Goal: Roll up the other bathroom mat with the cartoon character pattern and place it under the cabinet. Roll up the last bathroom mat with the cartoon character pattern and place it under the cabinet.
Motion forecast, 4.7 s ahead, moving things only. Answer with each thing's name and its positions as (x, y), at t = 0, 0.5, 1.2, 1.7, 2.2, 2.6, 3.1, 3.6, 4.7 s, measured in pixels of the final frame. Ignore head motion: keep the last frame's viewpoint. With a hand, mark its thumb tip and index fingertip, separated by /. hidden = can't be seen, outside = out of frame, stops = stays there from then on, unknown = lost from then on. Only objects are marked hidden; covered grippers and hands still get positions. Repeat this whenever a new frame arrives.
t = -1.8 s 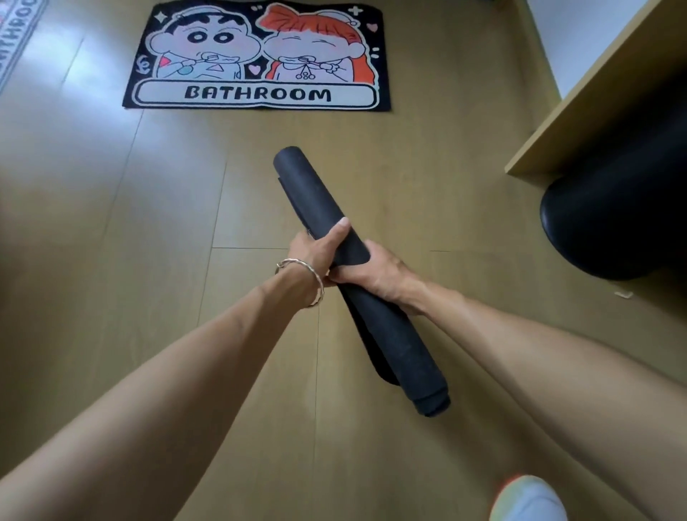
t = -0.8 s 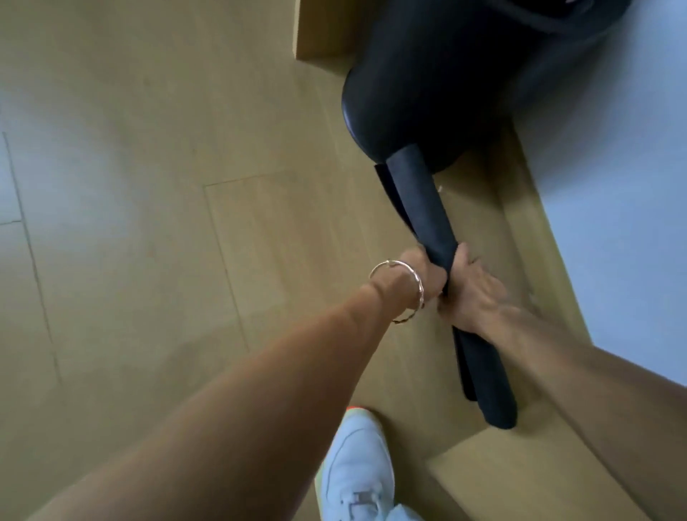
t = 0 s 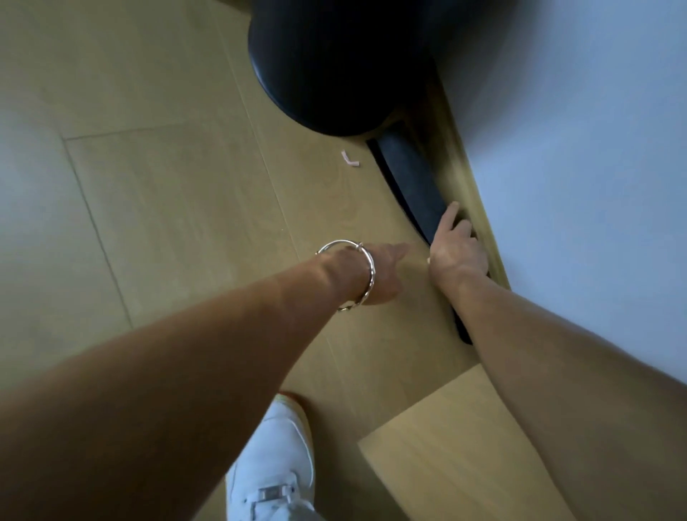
rolled dark bathroom mat: (438, 231) (436, 250) hidden hidden hidden hidden hidden hidden hidden
left hand: (398, 272)/(408, 233) (326, 248)/(338, 204) outside unknown
right hand: (444, 259)/(459, 202) (424, 252)/(433, 258) outside unknown

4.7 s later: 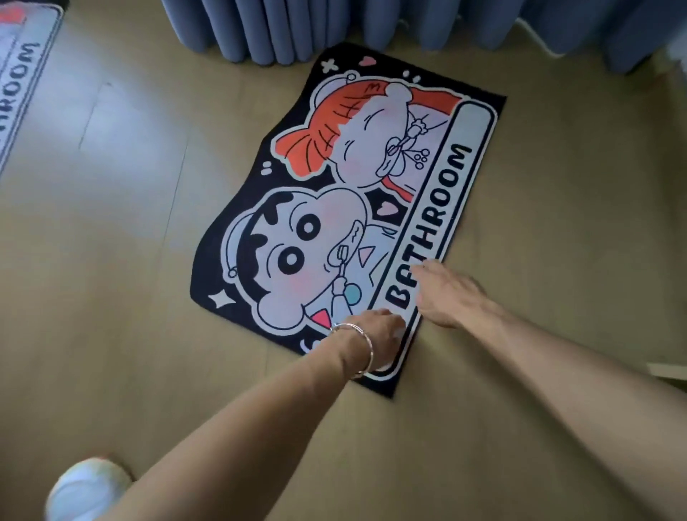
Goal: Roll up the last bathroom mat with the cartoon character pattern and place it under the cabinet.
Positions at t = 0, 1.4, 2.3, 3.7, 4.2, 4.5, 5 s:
cartoon bathroom mat: (349, 209) (383, 240) (384, 241) (379, 246) (383, 254) (384, 260) (390, 264)
left hand: (397, 333)/(404, 322) (363, 395)/(360, 380) (382, 363)/(384, 344) (353, 355)/(355, 357) (335, 373)/(345, 368) (346, 375)/(358, 364) (349, 380)/(365, 365)
right hand: (427, 287)/(415, 270) (393, 403)/(399, 392) (397, 372)/(402, 358) (413, 372)/(399, 357) (405, 396)/(394, 385) (402, 402)/(397, 393) (388, 401)/(386, 385)

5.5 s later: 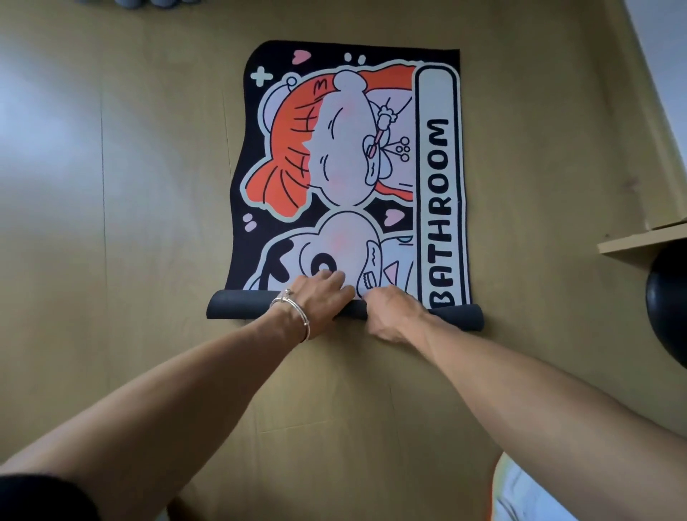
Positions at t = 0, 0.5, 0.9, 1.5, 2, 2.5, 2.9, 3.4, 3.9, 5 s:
left hand: (335, 299)/(345, 287) (337, 302)/(339, 295) (339, 297)/(346, 289) (331, 306)/(337, 299) (330, 309)/(337, 298) (331, 311)/(337, 300) (338, 305)/(343, 290) (341, 294)/(345, 283) (332, 290)/(334, 276) (313, 304)/(331, 288)
right hand: (375, 317)/(371, 314) (379, 314)/(373, 309) (381, 315)/(370, 301) (381, 315)/(365, 294) (364, 314)/(356, 292) (364, 318)/(354, 294) (373, 315)/(360, 289) (385, 302)/(381, 300) (390, 297)/(387, 286) (370, 318)/(378, 297)

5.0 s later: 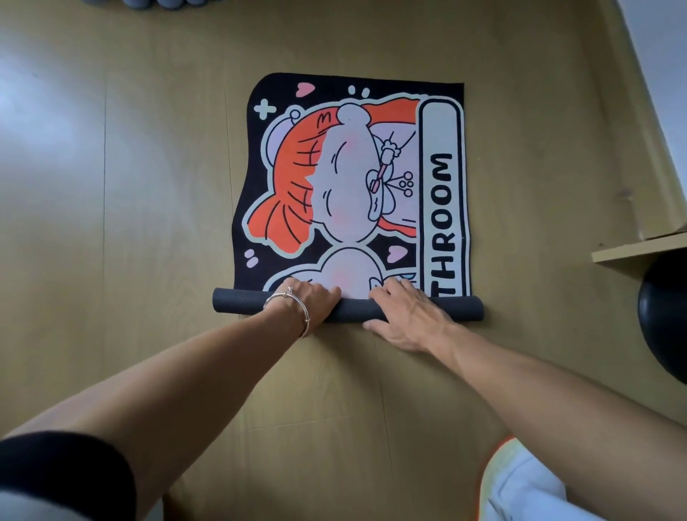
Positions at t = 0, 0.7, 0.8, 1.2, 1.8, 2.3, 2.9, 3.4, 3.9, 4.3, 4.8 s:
cartoon bathroom mat: (352, 206) (342, 232) (343, 233) (341, 226) (341, 211) (339, 195) (340, 192) (340, 253) (334, 255) (333, 252) (334, 248)
left hand: (307, 304)/(326, 289) (343, 354)/(329, 324) (344, 351)/(334, 316) (342, 359)/(341, 311) (347, 299)/(334, 248) (350, 284)/(339, 233) (317, 262)/(323, 242) (305, 327)/(319, 309) (303, 316)/(325, 272) (274, 322)/(318, 273) (278, 303)/(314, 256)
right hand: (363, 319)/(372, 299) (373, 379)/(358, 331) (354, 370)/(354, 324) (346, 335)/(343, 289) (352, 304)/(356, 257) (363, 286)/(357, 241) (380, 270)/(355, 230) (374, 344)/(345, 290) (363, 322)/(345, 265) (362, 327)/(351, 256) (359, 322)/(338, 261)

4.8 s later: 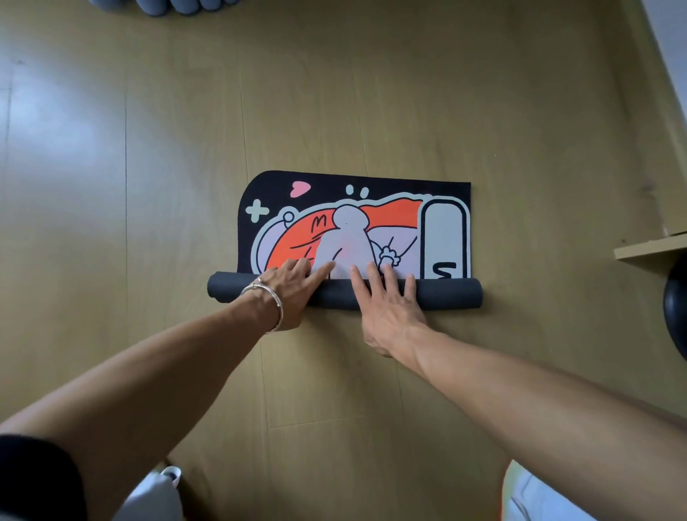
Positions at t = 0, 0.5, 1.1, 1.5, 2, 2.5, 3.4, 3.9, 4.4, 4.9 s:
cartoon bathroom mat: (351, 247) (351, 244) (352, 240) (364, 255) (363, 254) (367, 254) (371, 247) (367, 228) (372, 238) (429, 181)
left hand: (296, 302)/(331, 256) (278, 304)/(298, 249) (285, 273)/(317, 254) (293, 298)/(327, 247) (307, 296)/(333, 249) (303, 281)/(334, 235) (333, 299)/(348, 239) (329, 264)/(344, 204) (338, 269)/(337, 231) (414, 185)/(389, 204)
right hand: (377, 321)/(355, 260) (371, 306)/(360, 248) (353, 302)/(339, 246) (362, 308)/(359, 263) (356, 307)/(340, 252) (366, 291)/(347, 245) (377, 278)/(357, 215) (392, 273)/(372, 211) (393, 260)/(369, 213) (419, 176)/(418, 174)

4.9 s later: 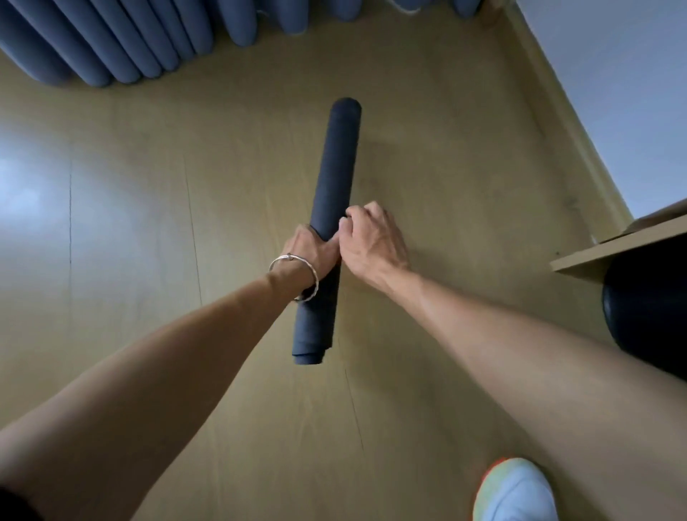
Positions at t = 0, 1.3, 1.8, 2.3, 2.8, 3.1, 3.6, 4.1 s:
cartoon bathroom mat: (327, 231) (555, 113) (567, 118) (528, 128) (528, 128) (528, 128) hidden hidden
left hand: (344, 225)/(326, 244) (537, 162)/(520, 160) (543, 170)/(523, 196) (407, 125)/(399, 129) outside outside outside outside
right hand: (345, 217)/(349, 214) (531, 161)/(551, 114) (539, 166)/(563, 126) (387, 139)/(391, 141) outside outside outside outside

